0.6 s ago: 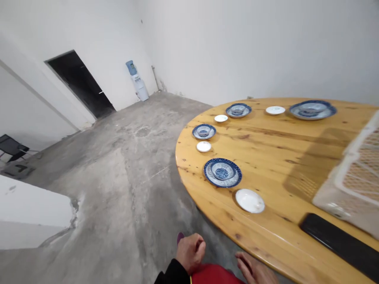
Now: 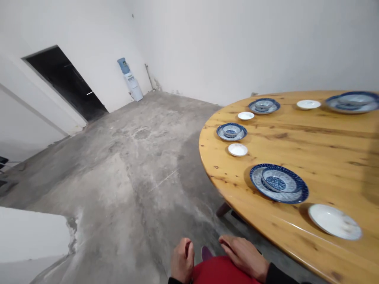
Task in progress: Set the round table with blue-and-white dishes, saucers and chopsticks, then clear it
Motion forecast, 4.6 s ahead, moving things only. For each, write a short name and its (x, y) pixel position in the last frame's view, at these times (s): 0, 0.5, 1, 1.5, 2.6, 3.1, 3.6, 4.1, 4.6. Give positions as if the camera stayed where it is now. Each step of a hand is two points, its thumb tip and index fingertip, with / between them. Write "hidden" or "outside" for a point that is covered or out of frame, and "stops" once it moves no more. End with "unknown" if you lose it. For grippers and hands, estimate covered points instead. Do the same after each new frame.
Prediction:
left hand: (191, 243)/(194, 249) (175, 202)/(178, 206) (170, 172)/(172, 175) (167, 151)/(168, 154) (166, 134)/(168, 138) (175, 117)/(175, 123) (190, 102)/(190, 105) (206, 95)/(206, 98) (224, 88)/(223, 92)
right hand: (223, 244)/(221, 250) (192, 198)/(190, 202) (182, 172)/(182, 174) (176, 156)/(177, 158) (173, 135)/(174, 137) (181, 119)/(181, 121) (193, 106)/(193, 108) (211, 96)/(211, 98) (226, 92)/(226, 94)

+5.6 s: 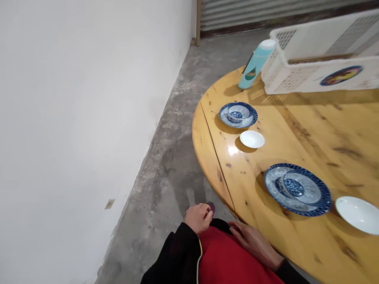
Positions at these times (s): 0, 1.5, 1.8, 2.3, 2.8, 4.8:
blue-and-white bowl: (238, 114) (242, 105) (277, 136) (308, 189) (295, 184) outside
left hand: (210, 213)/(211, 214) (231, 105)/(233, 106) (262, 127)/(262, 130) (300, 170)/(297, 167) (290, 166)/(286, 159) outside
right hand: (230, 228)/(225, 228) (261, 196)/(252, 198) (326, 186)/(308, 188) (341, 198)/(340, 200) (321, 193)/(325, 193) outside

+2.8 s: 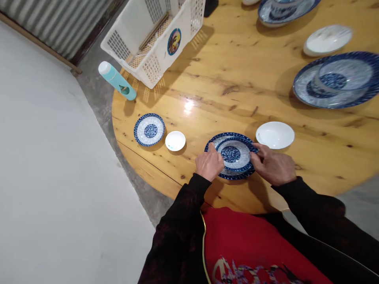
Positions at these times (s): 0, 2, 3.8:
blue-and-white bowl: (235, 154) outside (339, 71)
left hand: (218, 155)/(212, 146) outside (341, 74)/(308, 78)
right hand: (251, 153)/(252, 146) outside (360, 55)/(338, 53)

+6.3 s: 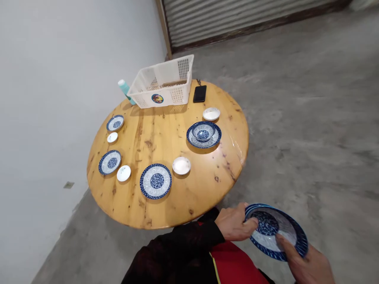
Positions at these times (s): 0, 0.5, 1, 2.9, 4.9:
blue-and-white bowl: (274, 230) (243, 158) (212, 128) (203, 133) (302, 57)
left hand: (261, 223)/(251, 212) (227, 158)/(224, 159) (201, 133)/(198, 134) (200, 135)/(195, 135) (301, 59)/(284, 64)
right hand: (278, 233)/(278, 237) (247, 157)/(250, 164) (217, 128)/(217, 130) (207, 131)/(204, 133) unknown

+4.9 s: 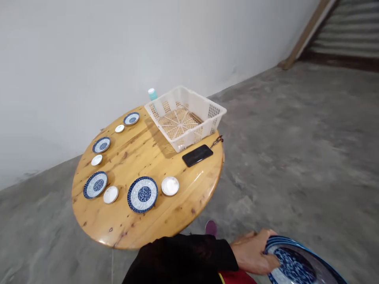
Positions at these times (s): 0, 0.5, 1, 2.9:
blue-and-white bowl: (299, 267) (271, 173) (240, 121) (164, 117)
left hand: (284, 266)/(281, 239) (258, 178)/(251, 165) (232, 122)/(218, 118) (163, 118)/(162, 121)

